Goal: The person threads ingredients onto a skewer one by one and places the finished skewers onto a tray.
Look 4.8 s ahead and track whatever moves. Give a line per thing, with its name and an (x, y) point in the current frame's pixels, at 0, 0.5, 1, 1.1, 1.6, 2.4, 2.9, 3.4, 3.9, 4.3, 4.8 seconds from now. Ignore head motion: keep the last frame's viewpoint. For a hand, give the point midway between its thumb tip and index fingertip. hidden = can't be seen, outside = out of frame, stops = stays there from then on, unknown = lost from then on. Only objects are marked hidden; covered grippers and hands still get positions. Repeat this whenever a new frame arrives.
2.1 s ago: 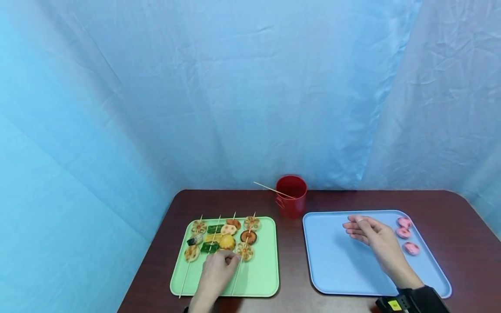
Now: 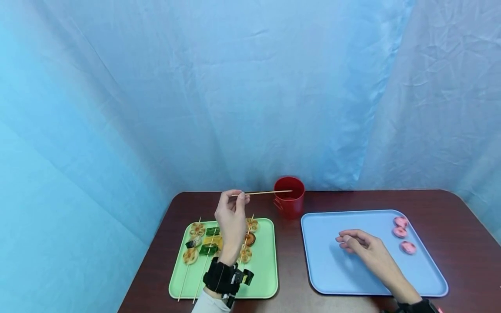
wooden skewer: (262, 193) (268, 196) (301, 204) (306, 207) (316, 214) (318, 233) (317, 236) (313, 237) (308, 235) (305, 235) (302, 236)
left hand: (245, 193) (240, 201) (264, 209) (268, 211) (278, 220) (299, 237) (307, 244) (302, 245) (296, 244) (294, 244) (292, 245)
right hand: (342, 234) (338, 230) (333, 215) (333, 211) (336, 208) (332, 221) (329, 222) (342, 224) (390, 229) (409, 234) (407, 243)

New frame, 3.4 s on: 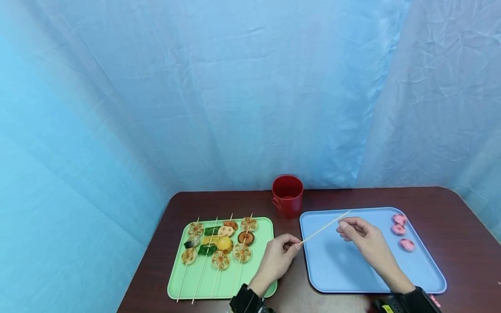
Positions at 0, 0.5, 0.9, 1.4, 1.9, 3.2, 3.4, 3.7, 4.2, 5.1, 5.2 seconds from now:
wooden skewer: (312, 236) (307, 234) (304, 234) (301, 235) (300, 236) (303, 238) (307, 241) (308, 242) stops
pink round food piece: (407, 245) (407, 245) (407, 245) (407, 245) (406, 245) (373, 228) (363, 226) (358, 224) (352, 222) stops
left hand: (301, 244) (295, 243) (293, 243) (291, 244) (290, 245) (293, 247) (295, 249) (296, 251) stops
right hand: (341, 222) (389, 227) (408, 231) (406, 240) (405, 243) (370, 225) (362, 222) (357, 220) (355, 218) (350, 218) (350, 217)

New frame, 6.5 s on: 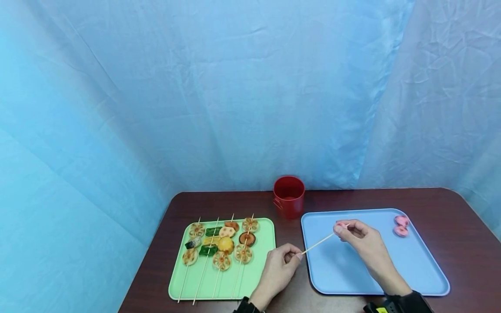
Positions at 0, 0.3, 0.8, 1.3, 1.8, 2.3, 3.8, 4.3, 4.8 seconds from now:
wooden skewer: (313, 247) (316, 245) (315, 245) (321, 243) (311, 243) (302, 241) (302, 242) (303, 243) (307, 244)
pink round food piece: (340, 229) (335, 231) (333, 232) (318, 244) (310, 244) (301, 241) (301, 242) (302, 243) (306, 245)
pink round food piece: (401, 231) (401, 231) (401, 231) (401, 231) (401, 231) (401, 231) (397, 232) (387, 227) (368, 224)
left hand: (303, 255) (306, 254) (308, 251) (312, 250) (304, 250) (297, 248) (296, 249) (297, 249) (301, 251)
right hand: (337, 225) (331, 229) (332, 227) (316, 238) (351, 223) (395, 218) (393, 232) (384, 223) (366, 219)

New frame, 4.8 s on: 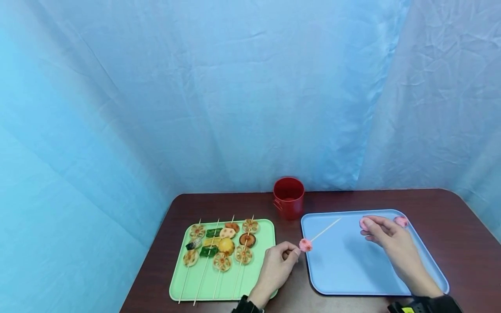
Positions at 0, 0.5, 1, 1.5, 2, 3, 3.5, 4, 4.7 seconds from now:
pink round food piece: (366, 224) (357, 222) (353, 220) (346, 223) (338, 226) (326, 235) (318, 236) (315, 236) (314, 236)
right hand: (366, 219) (356, 217) (351, 215) (345, 218) (338, 221) (327, 228) (365, 213) (392, 209) (397, 217)

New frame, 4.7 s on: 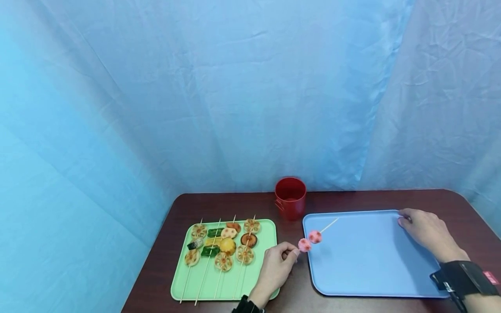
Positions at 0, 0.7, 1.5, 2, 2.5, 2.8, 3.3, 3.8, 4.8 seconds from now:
pink round food piece: (404, 221) (402, 221) (401, 227) (393, 224) (377, 225) (367, 226) (357, 223) (354, 220) (351, 221)
right hand: (400, 218) (400, 222) (399, 227) (389, 221) (373, 221) (363, 221) (355, 218) (352, 215) (350, 215)

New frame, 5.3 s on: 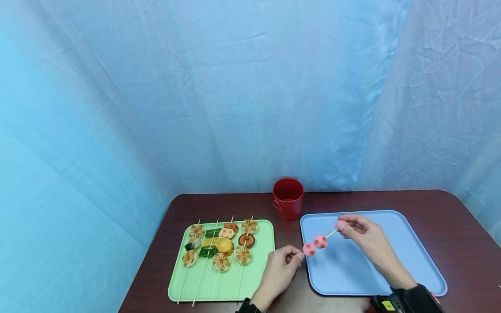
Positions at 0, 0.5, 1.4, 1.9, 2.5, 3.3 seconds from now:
wooden skewer: (311, 249) (310, 249) (309, 252) (311, 249) (304, 252) (270, 254)
pink round food piece: (309, 250) (309, 249) (308, 252) (310, 250) (304, 252) (271, 248)
pink round food piece: (320, 242) (320, 242) (320, 245) (322, 243) (312, 241) (273, 236)
pink round food piece: (341, 226) (336, 229) (335, 233) (332, 234) (319, 231) (276, 224)
left hand: (304, 255) (304, 255) (303, 258) (307, 256) (301, 260) (273, 258)
right hand: (339, 221) (334, 224) (332, 230) (330, 231) (325, 228) (342, 224)

